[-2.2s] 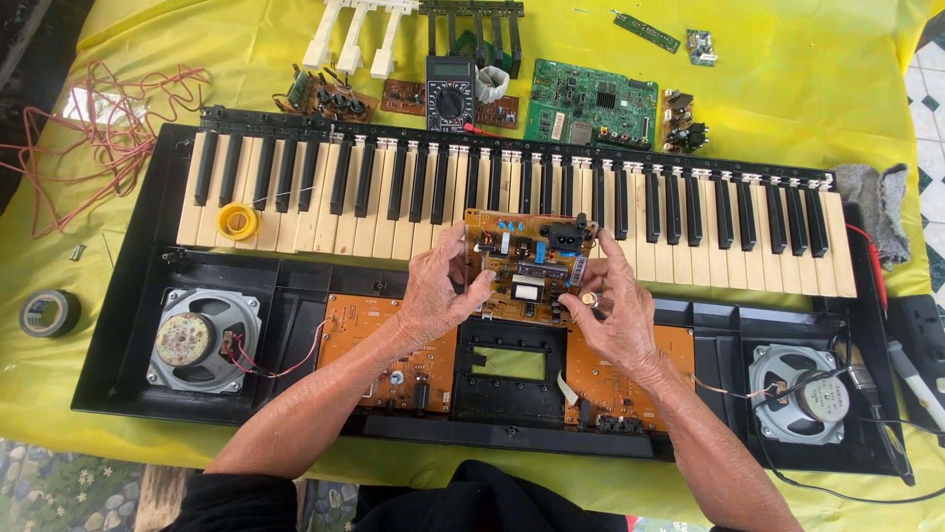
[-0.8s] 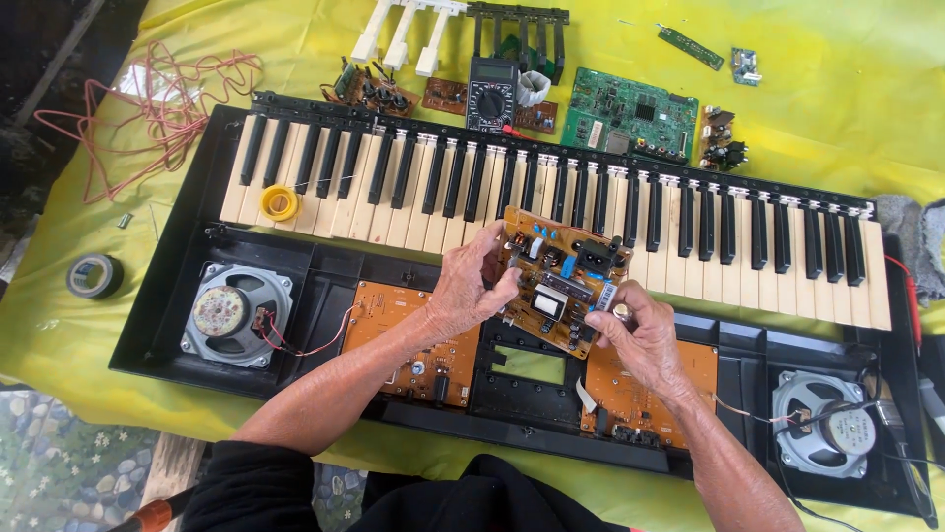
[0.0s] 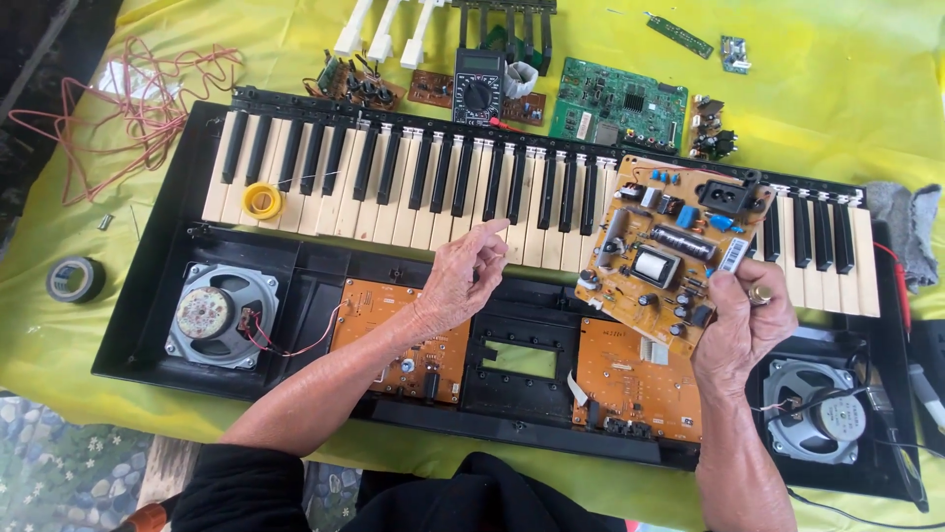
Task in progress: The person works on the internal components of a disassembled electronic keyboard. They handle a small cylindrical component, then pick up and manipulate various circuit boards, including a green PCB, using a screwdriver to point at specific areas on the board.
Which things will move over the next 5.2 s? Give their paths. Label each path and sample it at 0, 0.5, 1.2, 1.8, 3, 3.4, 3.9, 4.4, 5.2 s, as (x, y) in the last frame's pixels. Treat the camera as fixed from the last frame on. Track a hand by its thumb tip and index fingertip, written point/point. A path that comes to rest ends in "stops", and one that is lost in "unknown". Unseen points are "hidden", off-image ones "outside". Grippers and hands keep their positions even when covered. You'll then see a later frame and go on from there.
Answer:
circuit board with brown component side and green solder side: (672, 254) (623, 270) (536, 277) (542, 283) (545, 263) (542, 256) (552, 260) (563, 253) (559, 250)
clear-handled tester screwdriver with brass cap: (759, 294) (670, 309) (527, 295) (626, 249) (636, 251) (637, 254) (643, 252) (648, 241) (642, 241)
left hand: (495, 261)/(508, 227) (509, 266)/(521, 236) (503, 252)/(520, 225) (497, 242)/(508, 208) (489, 253)/(495, 212) (484, 251)/(488, 212) (496, 253)/(503, 211) (509, 258)/(510, 204) (504, 254)/(507, 207)
right hand: (725, 275)/(728, 285) (650, 278)/(654, 278) (495, 296)/(517, 268) (599, 273)/(595, 255) (593, 263)/(600, 239) (590, 258)/(598, 234) (598, 261)/(608, 233) (611, 252)/(617, 227) (601, 241)/(611, 227)

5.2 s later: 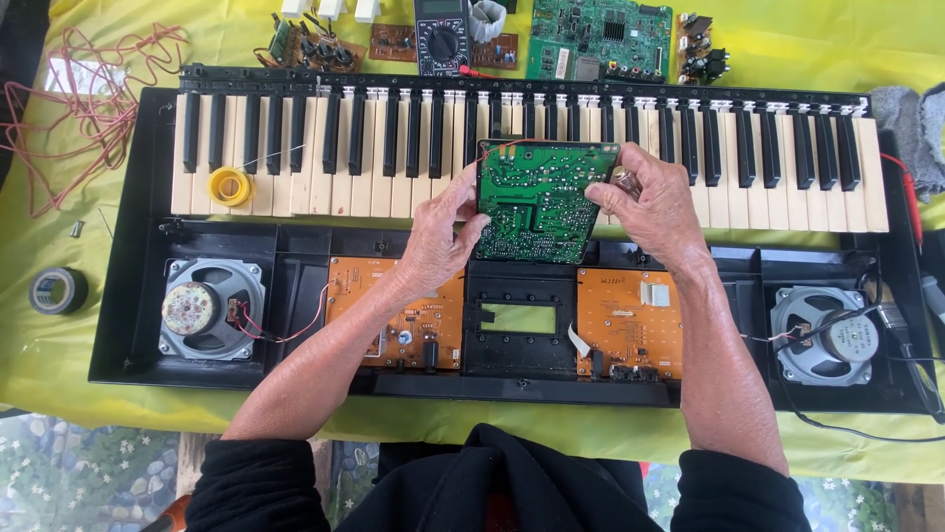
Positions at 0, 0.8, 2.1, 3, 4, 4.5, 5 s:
clear-handled tester screwdriver with brass cap: (625, 179) (639, 177) (632, 182) (522, 262) (517, 250) (528, 256) (521, 257)
left hand: (483, 212)/(479, 161) (472, 206)/(472, 170) stops
right hand: (581, 185)/(590, 169) (601, 187)/(608, 184) (591, 186)/(607, 193) (524, 298)/(516, 276) (532, 283)/(522, 266) (535, 275)/(530, 253) (533, 278)/(518, 266)

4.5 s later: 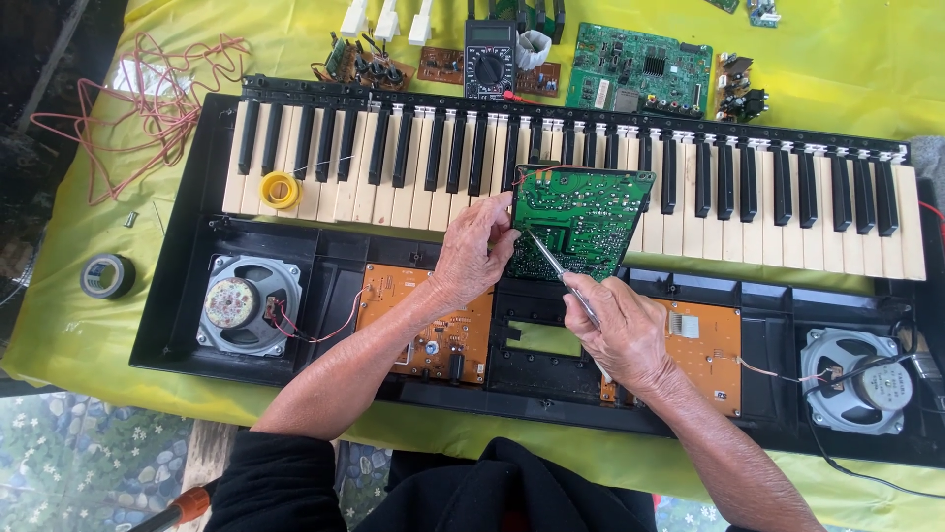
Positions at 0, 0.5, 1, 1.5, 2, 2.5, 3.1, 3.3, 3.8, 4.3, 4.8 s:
right hand: (571, 299)/(568, 277) (569, 301)/(555, 289) (551, 314)/(543, 293) (546, 314)/(540, 294) (549, 311)/(543, 295) (550, 308)/(544, 290) (548, 306)/(544, 287) (548, 305)/(545, 285) (558, 291)/(555, 278) (561, 288)/(556, 281) (574, 282)/(572, 275)

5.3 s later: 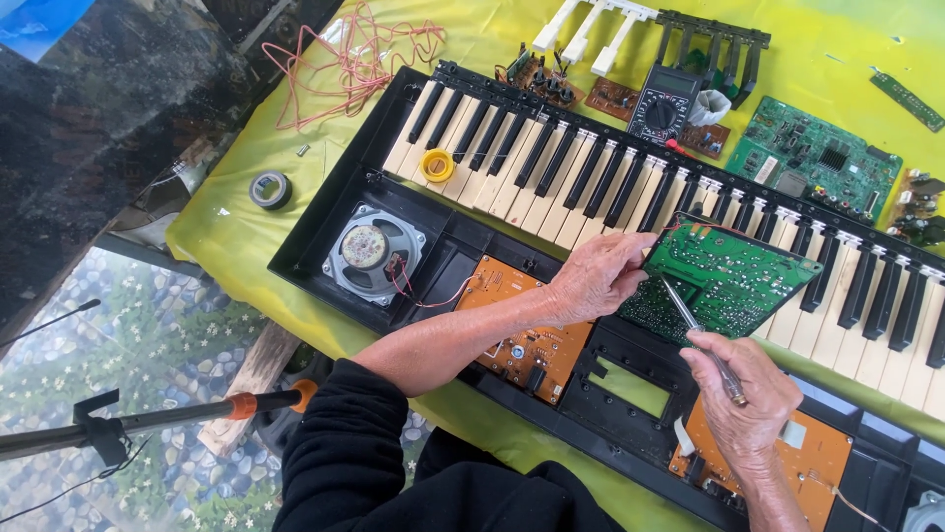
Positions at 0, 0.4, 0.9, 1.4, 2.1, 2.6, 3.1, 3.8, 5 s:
right hand: (683, 348)/(696, 336) (683, 347)/(695, 336) (682, 347)/(695, 335) (677, 348)/(678, 337) (677, 352)/(676, 337) (677, 351)/(675, 333) (673, 347)/(676, 331) (684, 341)/(688, 331) (696, 332)/(707, 321)

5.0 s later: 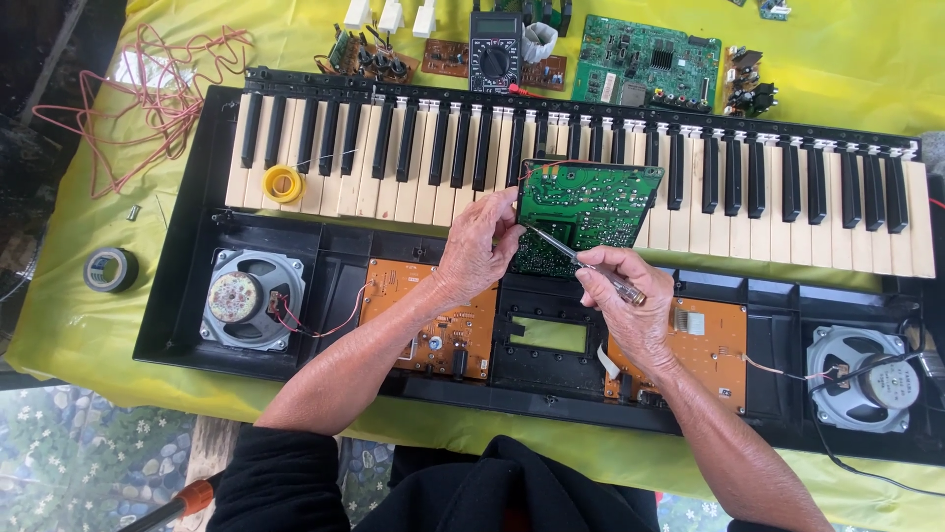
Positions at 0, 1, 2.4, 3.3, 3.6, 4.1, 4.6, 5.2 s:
clear-handled tester screwdriver with brass cap: (586, 265) (587, 263) (830, 378) outside outside outside outside outside
left hand: (518, 224)/(523, 194) (519, 224)/(523, 194) (514, 226)/(521, 201) (521, 224)/(527, 215) (522, 226)/(522, 223) (522, 227)/(525, 216) (523, 226)/(523, 216) (520, 216)/(528, 192)
right hand: (576, 269)/(583, 256) (580, 267)/(585, 254) (771, 378)/(784, 371) outside outside outside outside (923, 374)/(936, 363)

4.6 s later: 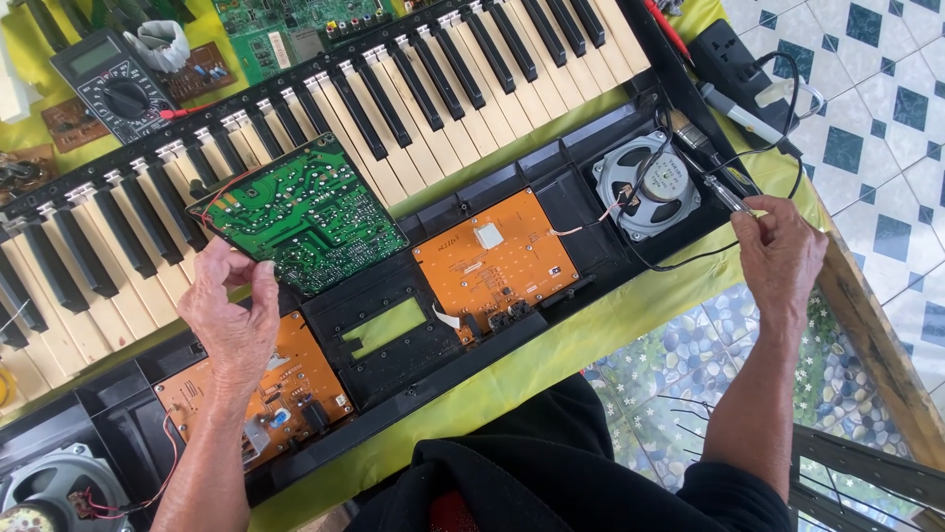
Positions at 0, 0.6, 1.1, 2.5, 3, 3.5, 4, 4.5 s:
circuit board with brown component side and green solder side: (300, 219) (298, 226) (289, 232) (294, 233) (296, 232) (295, 235) (301, 238) (300, 243)
clear-handled tester screwdriver with brass cap: (731, 199) (698, 213) (651, 233) stops
left hand: (258, 258)/(244, 251) (233, 257)/(216, 232) (204, 232)/(170, 208) (177, 223)/(177, 223) (198, 225)/(179, 222) (191, 226)/(176, 224) (207, 237)/(204, 240) (197, 243)/(200, 241)
right hand: (740, 212)/(747, 210) (644, 175)/(645, 161) (340, 172)/(299, 129) (349, 162)/(322, 135) (350, 163)/(323, 133) (350, 166)/(324, 135) (353, 168)/(329, 148) (352, 173)/(329, 156)

